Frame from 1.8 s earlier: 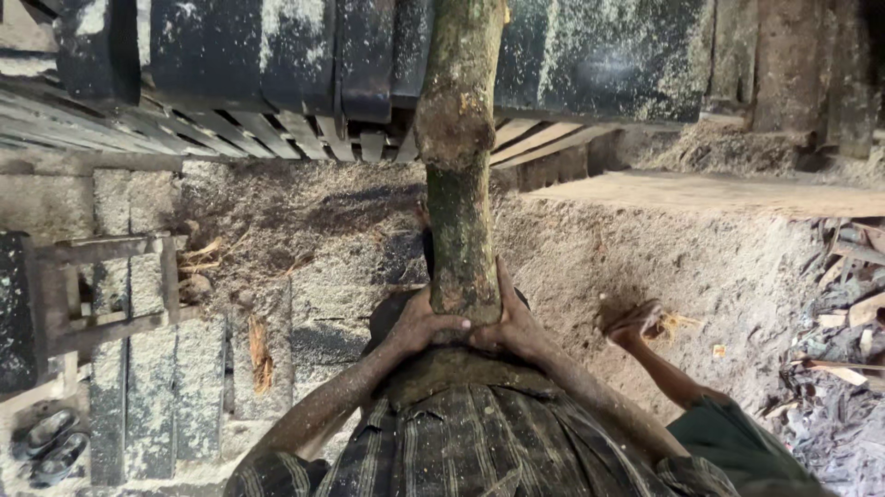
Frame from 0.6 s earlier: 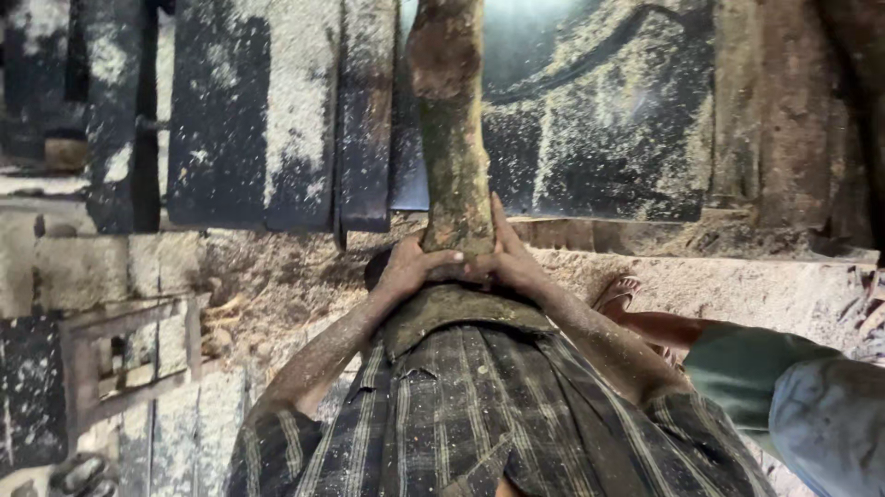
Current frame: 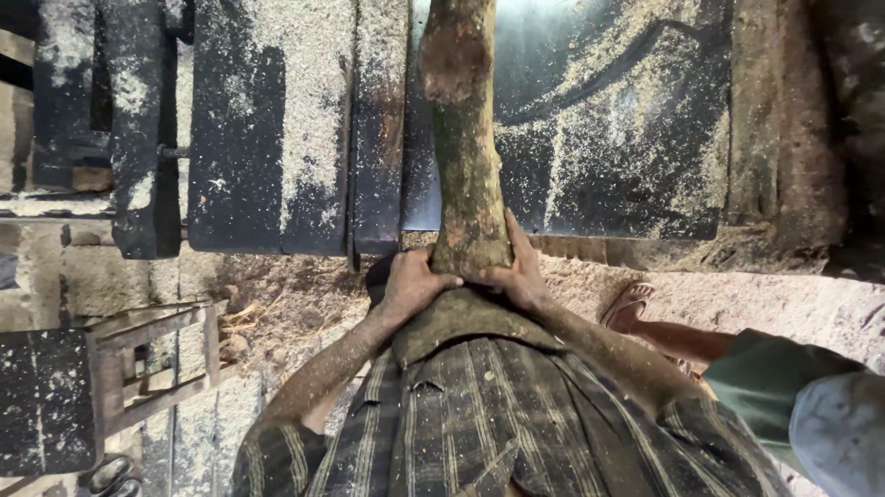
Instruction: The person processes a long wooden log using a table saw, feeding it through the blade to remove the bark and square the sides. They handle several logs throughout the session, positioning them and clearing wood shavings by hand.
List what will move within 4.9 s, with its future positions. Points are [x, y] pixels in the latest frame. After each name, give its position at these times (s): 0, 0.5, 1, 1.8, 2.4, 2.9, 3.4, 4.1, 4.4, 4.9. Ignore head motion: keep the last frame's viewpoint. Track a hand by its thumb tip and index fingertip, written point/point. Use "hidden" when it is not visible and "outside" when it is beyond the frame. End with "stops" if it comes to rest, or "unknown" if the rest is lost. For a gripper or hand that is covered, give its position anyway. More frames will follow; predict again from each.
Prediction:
slender mossy log: [463, 135] [462, 93] [463, 53] outside outside [522, 215] [463, 303] [469, 196] [464, 133] [471, 51]
black metal saw fence: [293, 131] [293, 131] [293, 131] [291, 87] [274, 87] [301, 151] stops
left hand: [460, 283]/[444, 257] [460, 217]/[446, 195] [454, 152]/[434, 136] [315, 152]/[279, 130] [296, 179]/[266, 165] [480, 382]/[454, 301] [445, 488]/[431, 426] [446, 362]/[436, 319] [446, 277]/[439, 244] [450, 133]/[445, 116]
right hand: [486, 281]/[512, 208] [490, 209]/[509, 142] [490, 117]/[504, 75] outside [650, 25]/[661, 24] [482, 278]/[543, 224] [453, 425]/[504, 355] [467, 293]/[503, 240] [486, 191]/[503, 159] [504, 63]/[510, 43]

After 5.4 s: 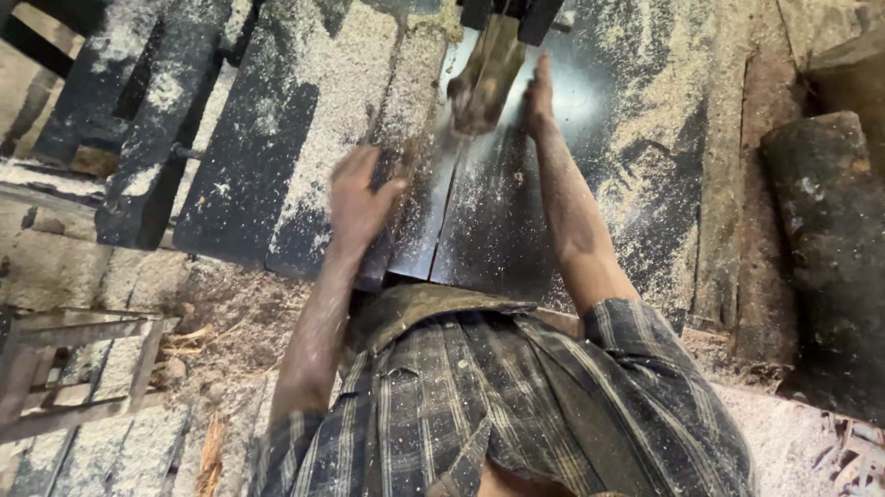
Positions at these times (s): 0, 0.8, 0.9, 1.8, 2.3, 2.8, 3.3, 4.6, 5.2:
slender mossy log: [489, 72] [546, 201] [532, 224] [381, 301] [399, 232] [424, 181] [406, 214] hidden hidden
left hand: [404, 185]/[378, 152] [340, 269]/[313, 240] [362, 309]/[341, 274] outside/[325, 458] [370, 449]/[367, 382] [404, 248]/[375, 204] [336, 265]/[321, 245] unknown
right hand: [550, 65]/[546, 57] [537, 217]/[573, 176] [517, 258]/[556, 211] [338, 450]/[400, 368] [383, 409]/[423, 323] [413, 281]/[445, 214] [385, 315]/[420, 279] [407, 284]/[426, 265] [372, 360]/[372, 344]

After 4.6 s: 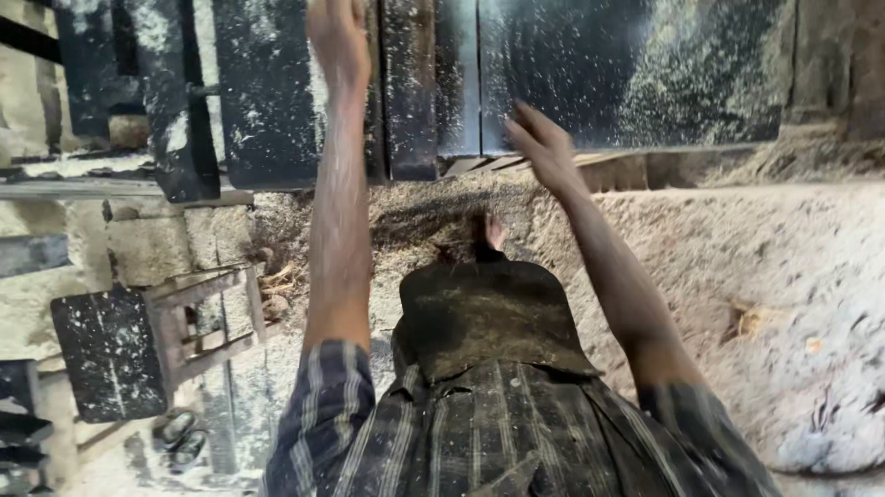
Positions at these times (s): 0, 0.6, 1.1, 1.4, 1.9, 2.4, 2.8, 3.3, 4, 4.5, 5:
thick dark log with orange cut end: outside outside outside [679, 82] [653, 77] [652, 84] [664, 154] [571, 165] [622, 181] [697, 80] [648, 104]
right hand: [518, 133]/[529, 114] [498, 222]/[491, 214] [865, 281]/[823, 266] [828, 269]/[783, 246] [700, 273]/[691, 239] [746, 141]/[722, 125] [686, 261]/[746, 211] [596, 263]/[582, 254] [745, 355]/[782, 269] [771, 162]/[763, 163] [659, 224]/[670, 201]

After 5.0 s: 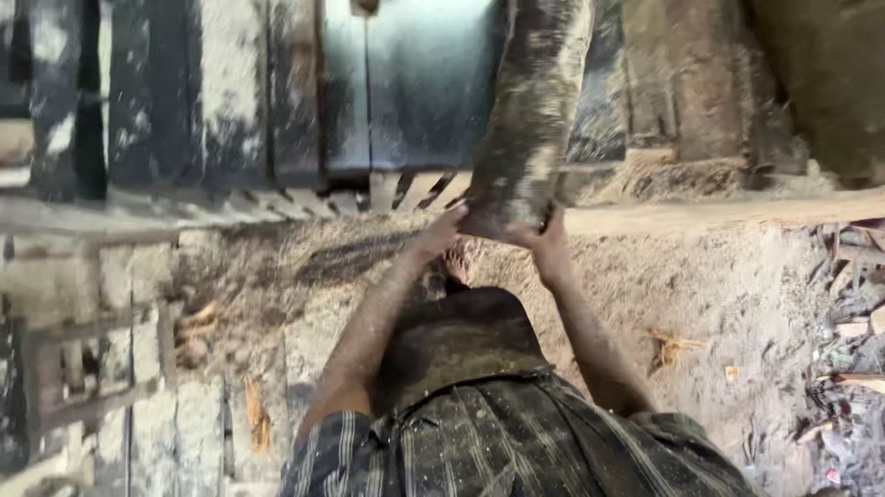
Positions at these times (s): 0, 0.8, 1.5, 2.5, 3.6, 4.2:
thick dark log with orange cut end: [532, 117] [403, 233] [404, 159] [396, 56] [391, 19] outside
left hand: [459, 198]/[455, 177] [410, 326]/[409, 303] [437, 328]/[413, 263] [429, 232]/[416, 196] [412, 115]/[399, 107] [378, 146]/[361, 133]
right hand: [536, 219]/[552, 201] [440, 371]/[473, 287] [442, 302]/[480, 232] [438, 204]/[473, 136] [425, 85]/[452, 23] outside

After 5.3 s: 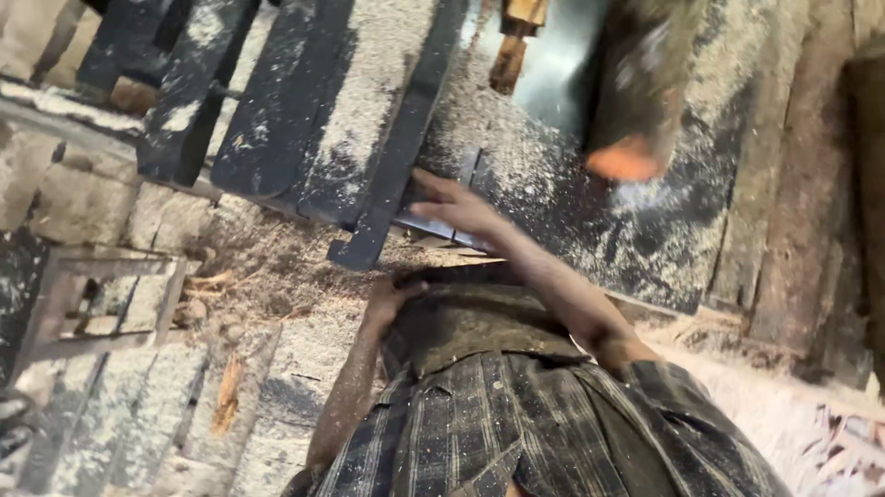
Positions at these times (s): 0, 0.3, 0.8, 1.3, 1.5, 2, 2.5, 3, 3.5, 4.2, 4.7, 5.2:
thick dark log with orange cut end: [643, 83] [607, 203] [498, 267] [446, 254] [450, 224] [472, 183] [474, 148] [484, 121] [490, 113] [497, 85] [507, 49] [560, 34]
black metal saw fence: [332, 117] [305, 127] stops
left hand: [414, 275]/[401, 261] [441, 311]/[431, 283] [433, 340]/[444, 329] [400, 377]/[381, 335] [410, 346]/[387, 304] [433, 300]/[411, 258] [446, 242]/[428, 211] [456, 192]/[442, 168] [470, 181]/[456, 154] [473, 132]/[461, 116] [434, 193]/[404, 160] [435, 204]/[404, 168]
right hand: [417, 210]/[431, 155] [604, 193]/[672, 144] [482, 289]/[548, 262] [403, 405]/[466, 340] [413, 368]/[473, 309] [437, 320]/[491, 268] [450, 265]/[501, 216] [463, 207]/[512, 169] [470, 197]/[514, 168] [495, 129]/[527, 105] [532, 42]/[549, 24] [616, 75]/[642, 88]

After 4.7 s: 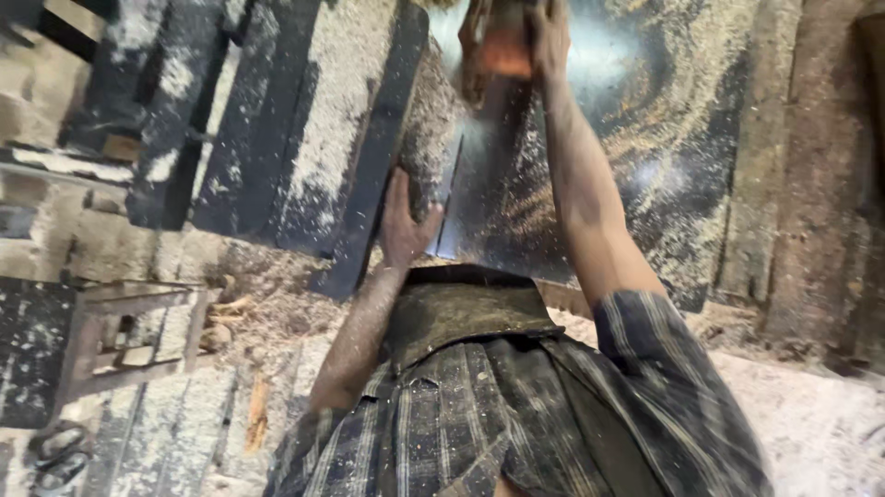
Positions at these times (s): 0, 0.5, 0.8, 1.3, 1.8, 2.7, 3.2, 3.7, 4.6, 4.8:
thick dark log with orange cut end: [506, 34] [566, 10] [553, 152] [424, 318] [403, 222] [406, 130] [416, 126] [425, 98] [433, 60] hidden
left hand: [436, 209]/[401, 176] [440, 219]/[404, 182] [448, 257]/[416, 217] [363, 412]/[389, 414] [328, 393]/[330, 317] [372, 230]/[357, 191] [365, 195]/[365, 172] [374, 130]/[378, 119] [328, 34]/[325, 16] [226, 105]/[223, 91]
right hand: [534, 22]/outside [635, 54]/[668, 61] [528, 152]/[589, 103] [366, 428]/[427, 353] [361, 305]/[414, 244] [394, 276]/[425, 191] [444, 213]/[439, 203] [460, 166]/[461, 159] [516, 261]/[523, 255] [520, 333]/[527, 332]

